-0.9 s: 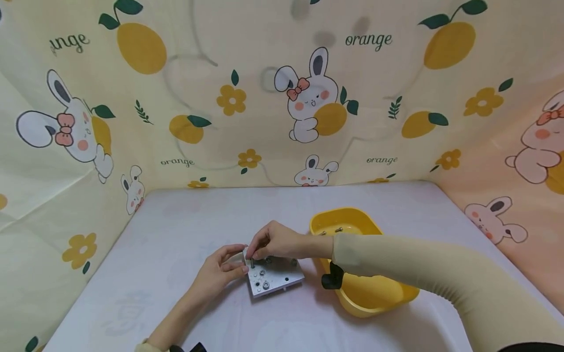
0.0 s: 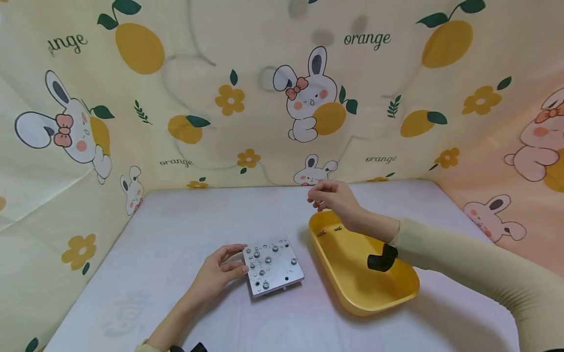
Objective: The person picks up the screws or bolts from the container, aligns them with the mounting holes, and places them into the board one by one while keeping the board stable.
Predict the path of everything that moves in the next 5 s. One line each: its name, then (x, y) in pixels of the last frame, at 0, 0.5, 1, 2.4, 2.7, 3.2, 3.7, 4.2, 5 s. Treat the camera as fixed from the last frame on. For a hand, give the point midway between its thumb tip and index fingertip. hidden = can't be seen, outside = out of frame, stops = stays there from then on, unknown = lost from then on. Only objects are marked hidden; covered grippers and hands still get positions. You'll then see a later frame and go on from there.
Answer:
small silver screw: (322, 234) (322, 234) (322, 234) (323, 237) (325, 235) (329, 209) (306, 217) (265, 248) (257, 273)
right hand: (313, 194) (332, 227) (330, 230) (332, 231) (332, 229) (334, 206) (310, 213) (267, 241) (261, 267)

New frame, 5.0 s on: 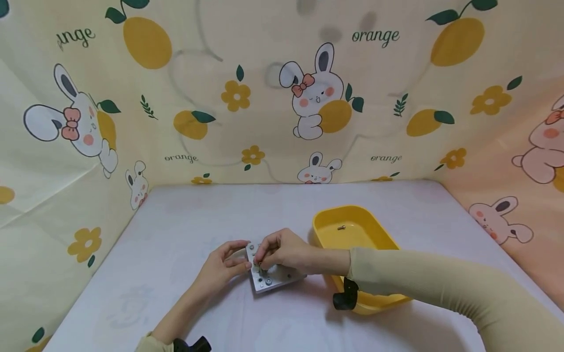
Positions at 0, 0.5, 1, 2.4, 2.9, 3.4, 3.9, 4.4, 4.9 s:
small silver screw: (341, 228) (341, 228) (341, 228) (341, 228) (341, 228) (336, 230) (326, 234) stops
right hand: (264, 264) (265, 272) (264, 276) (346, 219) (347, 227) (343, 229) (333, 234) (330, 235) (327, 236)

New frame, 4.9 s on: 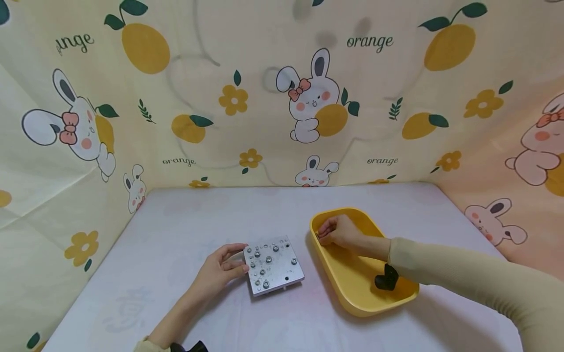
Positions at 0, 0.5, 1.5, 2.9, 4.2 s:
small silver screw: (319, 237) (319, 237) (320, 237) (285, 220) (266, 242)
right hand: (324, 238) (323, 237) (323, 237) (290, 216) (269, 241)

